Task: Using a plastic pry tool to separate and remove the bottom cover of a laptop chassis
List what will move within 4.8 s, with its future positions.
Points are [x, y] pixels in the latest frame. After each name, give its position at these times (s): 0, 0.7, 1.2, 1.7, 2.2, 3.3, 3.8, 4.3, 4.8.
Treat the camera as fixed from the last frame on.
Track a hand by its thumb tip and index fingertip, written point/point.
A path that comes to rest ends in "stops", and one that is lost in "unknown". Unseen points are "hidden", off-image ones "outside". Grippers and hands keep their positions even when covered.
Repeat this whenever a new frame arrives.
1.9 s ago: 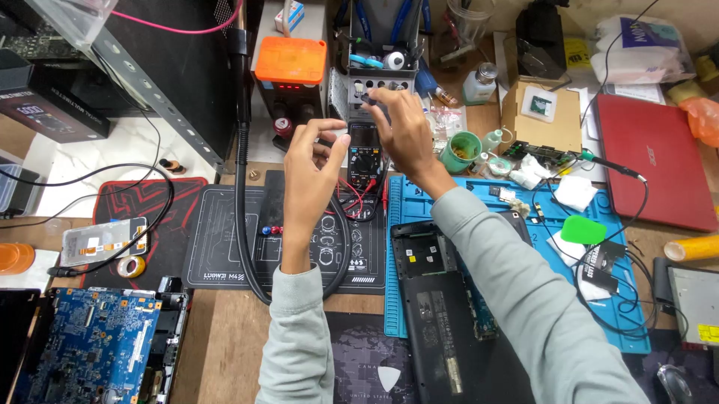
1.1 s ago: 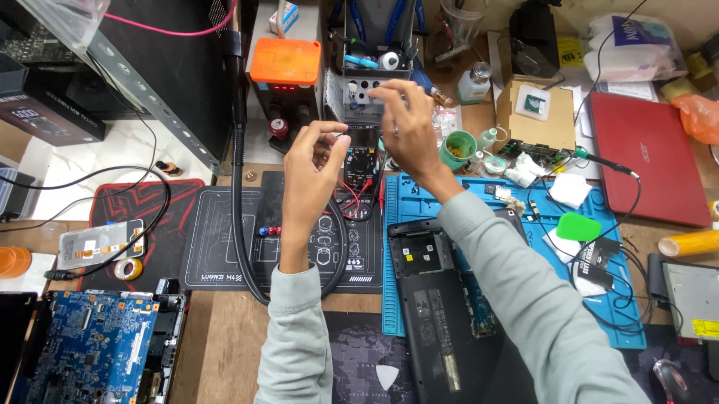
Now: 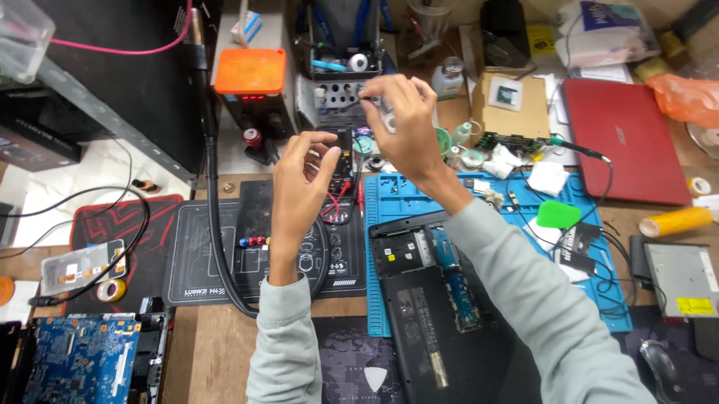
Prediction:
black laptop: [447, 309] [447, 309] [463, 310] [454, 312] [451, 317] [455, 262] [446, 264] [450, 260] [445, 268]
black plastic pry tool: hidden [501, 229] [560, 292] [561, 308] [563, 323] [661, 225] [657, 239] outside [708, 227]
left hand: [336, 150]/[338, 142] [481, 261]/[478, 253] [451, 235]/[430, 212] [450, 217]/[422, 220] [444, 226]/[403, 238] [338, 281]/[343, 275] [393, 277]/[371, 253] [566, 257]/[563, 225] [569, 282]/[561, 247]
right hand: [365, 103]/[362, 98] [506, 231]/[487, 226] [543, 298]/[552, 314] [500, 317]/[530, 323] [533, 336]/[554, 349] [582, 276]/[675, 260] [583, 270]/[653, 265] outside/[687, 284] [712, 239]/[703, 232]

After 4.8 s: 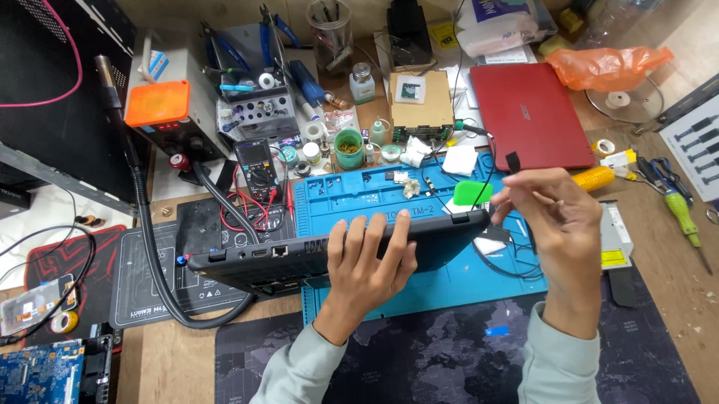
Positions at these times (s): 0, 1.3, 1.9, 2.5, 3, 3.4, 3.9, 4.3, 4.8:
black plastic pry tool: [507, 180] [562, 180] [563, 181] [563, 180] [524, 170] [527, 164] [485, 171] [475, 172] [453, 149]
right hand: [511, 189]/[505, 184] [509, 194]/[509, 188] [504, 195]/[508, 189] [504, 194]/[508, 188] [503, 200]/[499, 193] [496, 208]/[490, 200] [446, 212]/[442, 203] [443, 208]/[440, 202] [433, 194]/[432, 189]

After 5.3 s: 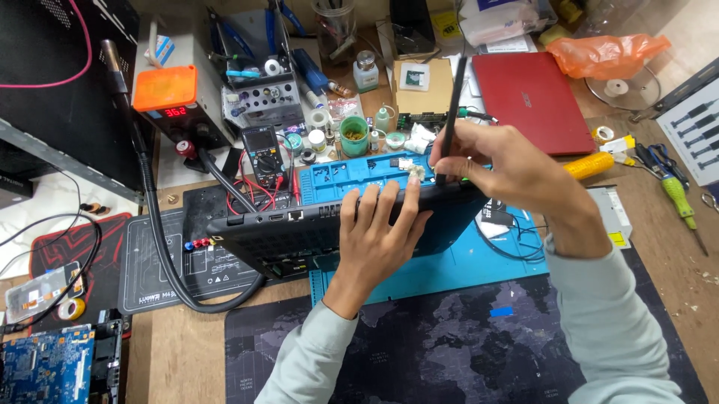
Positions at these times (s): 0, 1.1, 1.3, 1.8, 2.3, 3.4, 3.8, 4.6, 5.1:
black plastic pry tool: [452, 118] [452, 109] [480, 108] [494, 119] [481, 121] [452, 117] [470, 121] [462, 109] [460, 113]
left hand: [431, 210]/[416, 181] [428, 201]/[412, 176] [427, 199]/[410, 170] [427, 199]/[411, 171] [428, 200]/[410, 173] [431, 212]/[416, 184] [426, 195]/[411, 165] [444, 202]/[431, 181] [446, 206]/[428, 183]
right hand: [438, 160]/[426, 153] [438, 156]/[432, 151] [451, 153]/[448, 149] [458, 162]/[456, 158] [453, 161]/[447, 158] [436, 165]/[428, 162] [446, 156]/[434, 150] [446, 159]/[441, 157] [440, 163]/[439, 163]

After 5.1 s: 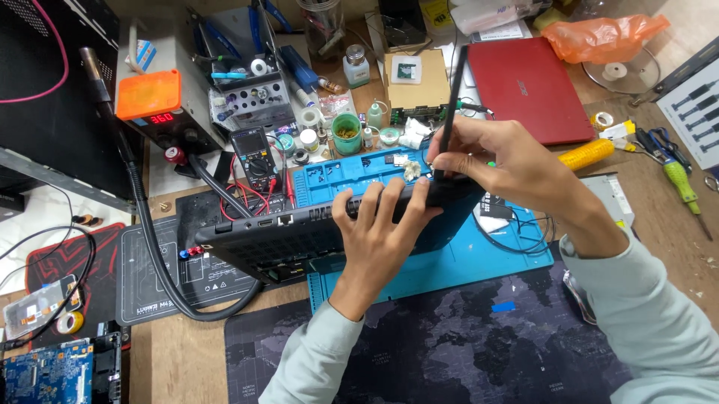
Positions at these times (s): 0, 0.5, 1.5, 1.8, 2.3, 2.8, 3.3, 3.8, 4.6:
black laptop: [339, 229] [339, 224] [342, 193] [345, 190] [347, 192] [344, 201] [338, 222] [342, 240] [344, 234]
black plastic pry tool: [452, 110] [488, 111] [489, 92] [486, 96] [493, 100] [487, 94] [430, 116] [498, 141] [526, 146]
left hand: [441, 206]/[421, 184] [436, 197]/[417, 175] [407, 163]/[377, 125] [398, 160]/[371, 119] [358, 172]/[330, 121] [354, 178]/[328, 141] [366, 209]/[331, 176] [376, 233]/[337, 217] [402, 222]/[373, 202]
right hand: [433, 163]/[432, 162] [452, 155]/[447, 151] [461, 101]/[455, 97] [464, 100]/[465, 100] [470, 105]/[467, 106] [459, 105]/[455, 104] [399, 156]/[394, 145] [458, 189]/[453, 173] [475, 182]/[474, 169]

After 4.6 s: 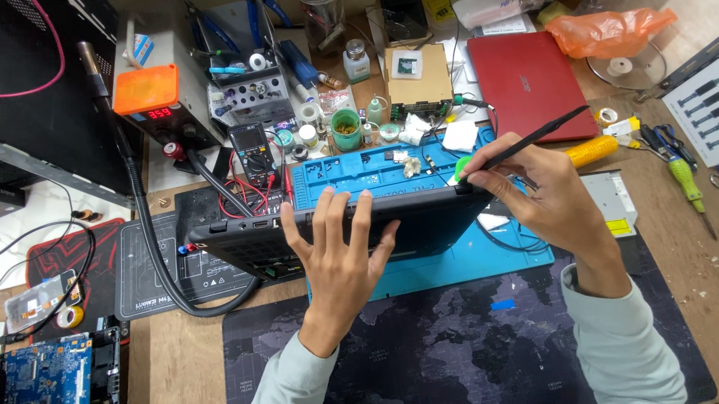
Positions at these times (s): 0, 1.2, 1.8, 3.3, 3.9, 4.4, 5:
black plastic pry tool: [525, 143] [491, 137] [508, 153] [463, 118] [478, 126] [460, 161] [489, 99]
left hand: [398, 219]/[368, 198] [432, 212]/[424, 199] [430, 209]/[424, 198] [432, 210]/[424, 197] [430, 206]/[421, 193] [432, 211]/[422, 194] [433, 211]/[423, 195]
right hand: [472, 179]/[471, 166] [454, 182]/[452, 175] [464, 177]/[458, 170] [445, 172]/[441, 167] [446, 177]/[448, 170] [445, 186]/[439, 173] [485, 140]/[481, 117]

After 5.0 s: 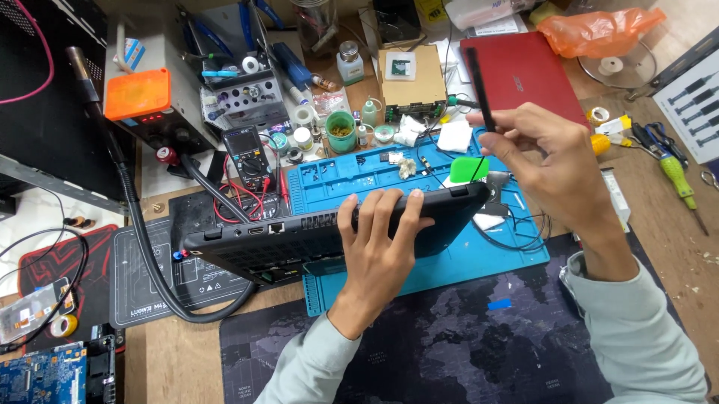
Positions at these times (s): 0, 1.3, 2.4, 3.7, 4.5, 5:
black plastic pry tool: [483, 101] [486, 127] [481, 127] [443, 116] [442, 123] [482, 78]
left hand: [429, 213]/[419, 197] [428, 211]/[417, 194] [425, 204]/[417, 192] [430, 215]/[417, 192] [425, 220]/[416, 191] [353, 227]/[336, 207]
right hand: [480, 141]/[475, 119] [472, 139]/[501, 114] [443, 170]/[448, 164] [426, 161]/[414, 151] [421, 168]/[414, 156] [439, 123]/[447, 115]

